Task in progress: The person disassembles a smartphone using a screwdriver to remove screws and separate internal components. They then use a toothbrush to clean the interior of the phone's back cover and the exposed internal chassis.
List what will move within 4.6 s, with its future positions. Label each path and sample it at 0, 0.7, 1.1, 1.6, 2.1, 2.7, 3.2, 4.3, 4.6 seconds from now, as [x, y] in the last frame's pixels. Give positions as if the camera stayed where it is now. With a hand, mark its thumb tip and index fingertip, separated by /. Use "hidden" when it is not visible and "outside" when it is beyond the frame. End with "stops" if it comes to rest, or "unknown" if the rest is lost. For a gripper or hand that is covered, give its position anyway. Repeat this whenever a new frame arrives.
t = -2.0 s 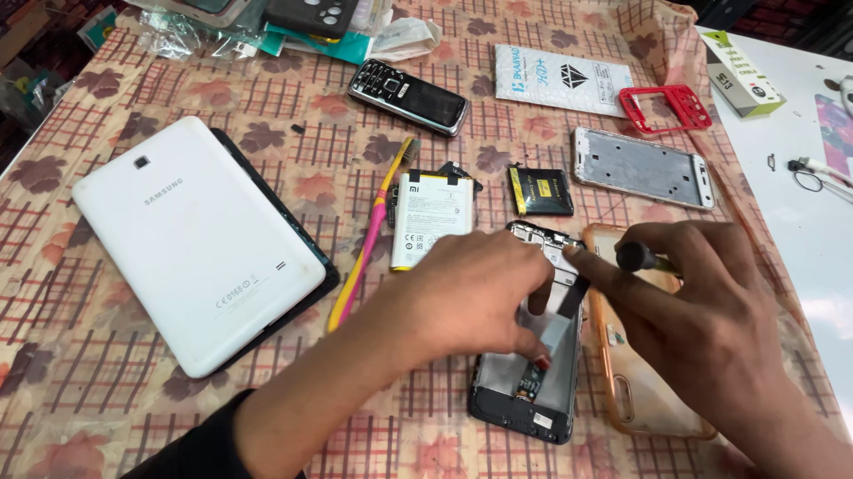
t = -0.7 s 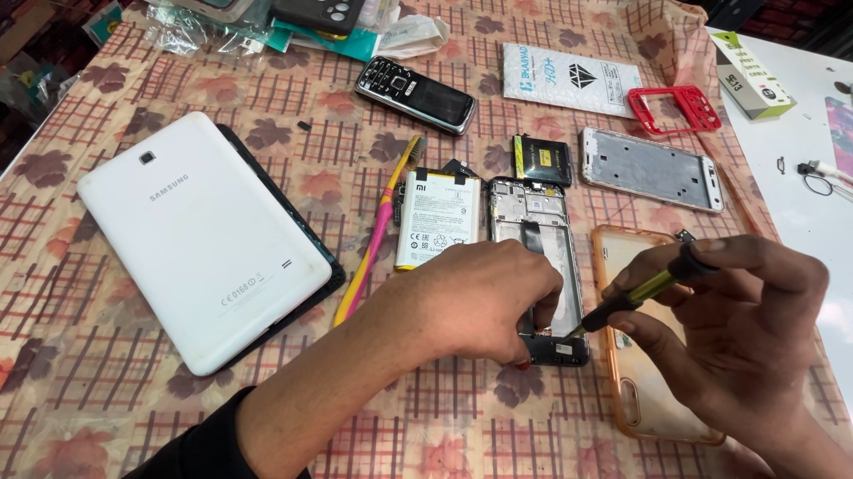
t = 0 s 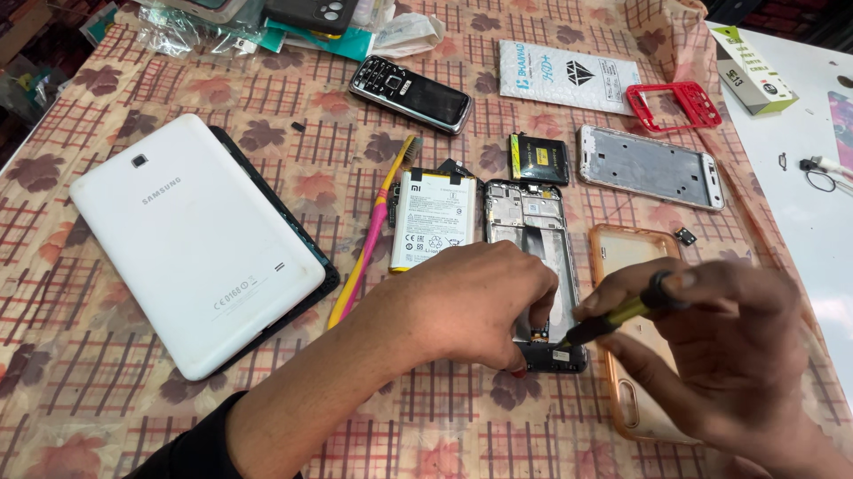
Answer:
opened smartphone chassis: [536, 258] [533, 258] [533, 262] [531, 264] [532, 266] [535, 263] [518, 232] [532, 287] [533, 288]
black and green screwdriver: [616, 315] [635, 323] [639, 346] [629, 339] [621, 324] [645, 317] [775, 276] [622, 340] [618, 343]
left hand: [512, 377]/[521, 325] [511, 371]/[535, 289] [507, 404]/[536, 308] [507, 402]/[541, 313] [526, 374]/[553, 331] [536, 368]/[541, 356] [630, 324]/[631, 307] [526, 367]/[562, 311] [526, 367]/[564, 313]
right hand: [615, 350]/[677, 283] [648, 333]/[701, 296] [635, 368]/[714, 317] [643, 353]/[706, 316] [605, 358]/[691, 291] [649, 334]/[728, 266] [818, 284]/[826, 268] [618, 370]/[693, 291] [614, 370]/[684, 296]

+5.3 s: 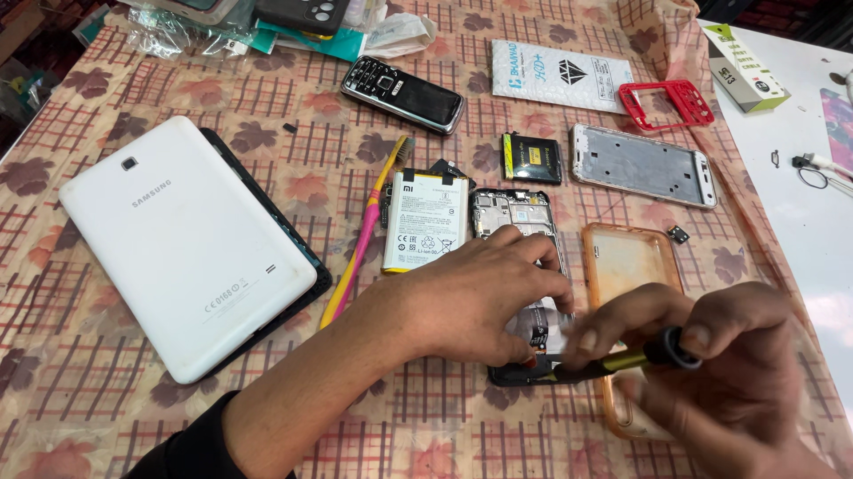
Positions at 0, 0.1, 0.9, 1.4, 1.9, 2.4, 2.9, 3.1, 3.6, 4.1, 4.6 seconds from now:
opened smartphone chassis: [525, 287] [525, 288] [524, 288] [525, 287] [525, 288] [524, 287] [529, 278] [529, 278] [523, 269] stops
black and green screwdriver: [617, 362] [624, 372] [601, 350] [605, 339] [607, 340] [610, 359] [613, 339] [638, 322] [608, 338] [602, 344] [594, 366]
black speaker cover module: [528, 371] [528, 371] [528, 371] [528, 371] [528, 371] [528, 371] [528, 371] [528, 371] [548, 369] [548, 367] [541, 356]
left hand: [521, 368]/[559, 313] [522, 369]/[558, 312] [524, 341]/[557, 308] [527, 342]/[559, 305] [530, 344]/[562, 304] [530, 342]/[560, 304] [531, 320]/[534, 307] [508, 402]/[504, 352] [504, 385]/[498, 343] [497, 388]/[496, 349] [498, 380]/[499, 350]
right hand: [624, 370]/[687, 328] [627, 387]/[709, 336] [596, 376]/[667, 314] [606, 361]/[663, 299] [610, 359]/[668, 297] [601, 386]/[679, 330] [609, 363]/[684, 298] [635, 341]/[713, 275] [587, 392]/[568, 300] [563, 382]/[554, 286] [559, 386]/[545, 290]

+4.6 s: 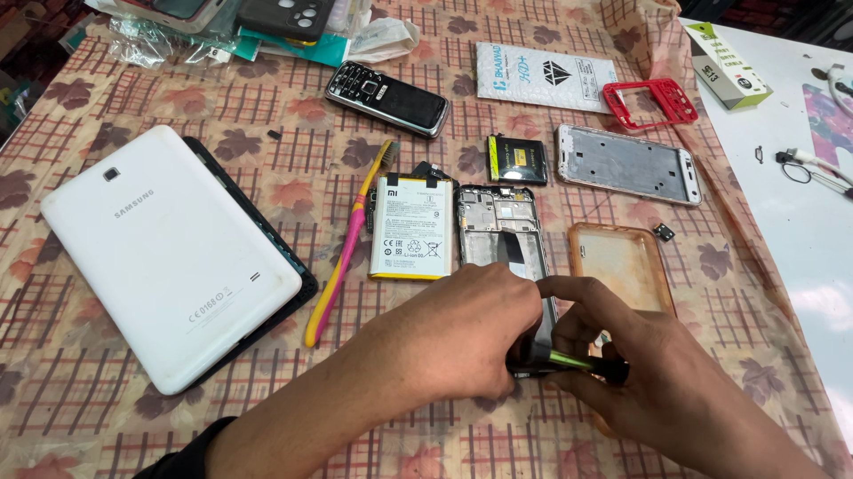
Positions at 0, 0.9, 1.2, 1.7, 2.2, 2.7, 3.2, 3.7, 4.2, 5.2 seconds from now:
opened smartphone chassis: [510, 269] [512, 287] [512, 287] [512, 287] [512, 287] [512, 287] [506, 285] [509, 278] stops
black and green screwdriver: [586, 365] [565, 405] [546, 391] [655, 284] [595, 351] [617, 328] [586, 349] [591, 293] [729, 223] [726, 259]
black speaker cover module: [529, 357] [547, 261] [546, 258] [541, 232] [455, 327] [411, 299] stops
small charging circuit board: hidden hidden hidden [537, 359] [528, 360] [520, 398] stops
left hand: [491, 382]/[491, 351] [530, 267]/[509, 265] [531, 266]/[513, 262] [567, 231]/[513, 242] [470, 341]/[430, 311] [405, 297]/[401, 287] [495, 307]/[515, 304] [473, 189]/[487, 175] [369, 152]/[347, 147] [376, 193]/[366, 180]
right hand: [552, 386]/[537, 290] [538, 423]/[516, 396] [538, 399]/[516, 375] [645, 292]/[654, 277] [560, 375]/[556, 349] [567, 354]/[564, 322] [561, 386]/[555, 347] [583, 309]/[565, 261] [732, 243]/[703, 190] [627, 259]/[616, 229]

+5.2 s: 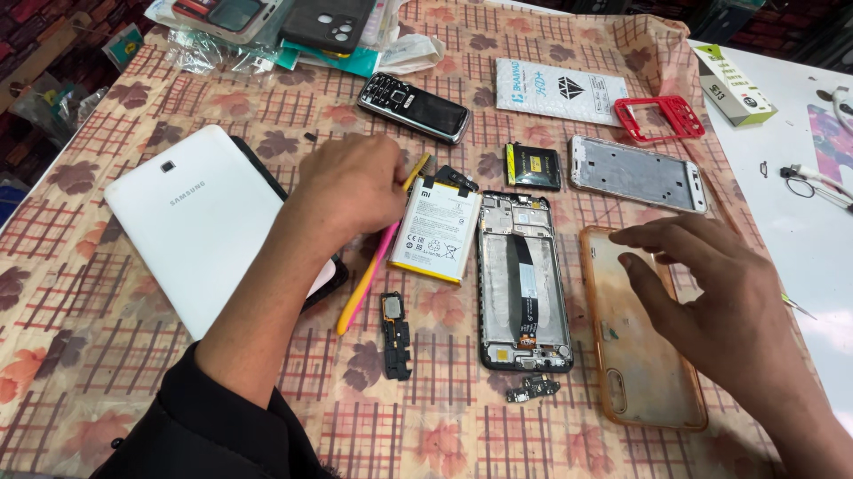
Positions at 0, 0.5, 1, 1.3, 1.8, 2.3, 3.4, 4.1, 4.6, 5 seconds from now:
yellow and pink toothbrush: [385, 242] [482, 176] [656, 320] [671, 387] [636, 380] [648, 404] [647, 407] [635, 390] [643, 384] [648, 399]
small charging circuit board: [532, 389] [532, 389] [532, 389] [536, 407] [535, 431] [530, 423] [530, 425] [534, 433] [521, 439] [526, 425]
left hand: [395, 198]/[386, 186] [487, 153]/[472, 129] [532, 386]/[547, 345] [497, 412]/[551, 385] [502, 394]/[513, 399] [503, 396]/[512, 399] [504, 398]/[506, 405] [507, 397]/[506, 405] [497, 416]/[508, 400] [496, 412]/[500, 396]
right hand: [636, 266]/[626, 238] [608, 310]/[605, 255] [697, 324]/[670, 301] [730, 373]/[685, 359] [694, 376]/[648, 370] [705, 382]/[654, 380] [699, 389]/[650, 381] [702, 386]/[646, 381] [707, 377]/[652, 369] [714, 383]/[663, 376]

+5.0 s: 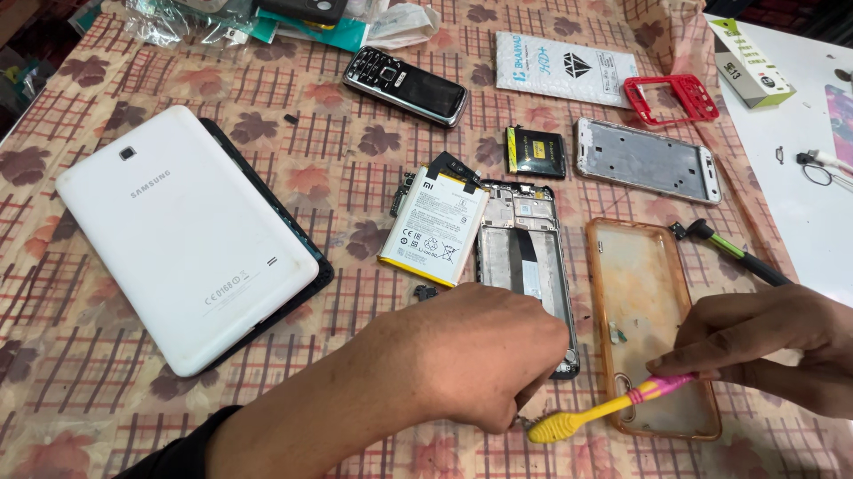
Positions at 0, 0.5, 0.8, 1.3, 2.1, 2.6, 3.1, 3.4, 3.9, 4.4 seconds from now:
yellow and pink toothbrush: [648, 391] [633, 401] [629, 400] [620, 388] [624, 398] [618, 383] [633, 406] [637, 390] [638, 398] [625, 378]
left hand: [493, 409]/[497, 393] [475, 404]/[486, 404] [483, 403]/[488, 400] [482, 400]/[487, 397] [484, 396]/[489, 391] [483, 399]/[487, 399] [481, 398]/[487, 396] [482, 394]/[488, 392] [489, 393]/[488, 385] [492, 396]/[488, 382]
right hand: [715, 375]/[663, 368] [692, 386]/[633, 381] [687, 390]/[636, 385] [684, 387]/[633, 380] [685, 389]/[632, 383] [686, 384]/[632, 374] [691, 390]/[634, 380] [701, 388]/[643, 374] [703, 386]/[644, 377] [685, 382]/[634, 366]

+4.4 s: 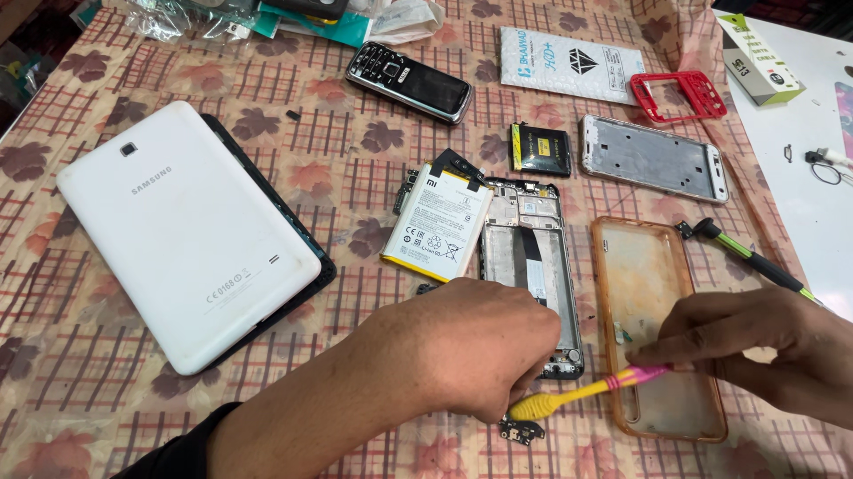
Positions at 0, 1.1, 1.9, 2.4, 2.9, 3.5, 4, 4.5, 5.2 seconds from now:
yellow and pink toothbrush: [629, 378] [632, 381] [648, 386] [653, 395] [651, 400] [652, 405] [662, 400] [624, 368] [664, 420]
left hand: [495, 395]/[492, 382] [493, 389]/[499, 354] [491, 391]/[499, 360] [501, 370]/[509, 351] [500, 378]/[507, 354] [500, 380]/[508, 356] [500, 378]/[507, 356] [503, 383]/[501, 359] [502, 436]/[538, 431]
right hand: [691, 382]/[639, 366] [697, 377]/[642, 367] [711, 380]/[655, 368] [708, 388]/[659, 378] [705, 390]/[662, 381] [712, 396]/[663, 385] [708, 387]/[664, 377] [689, 364]/[642, 358] [717, 398]/[676, 396]

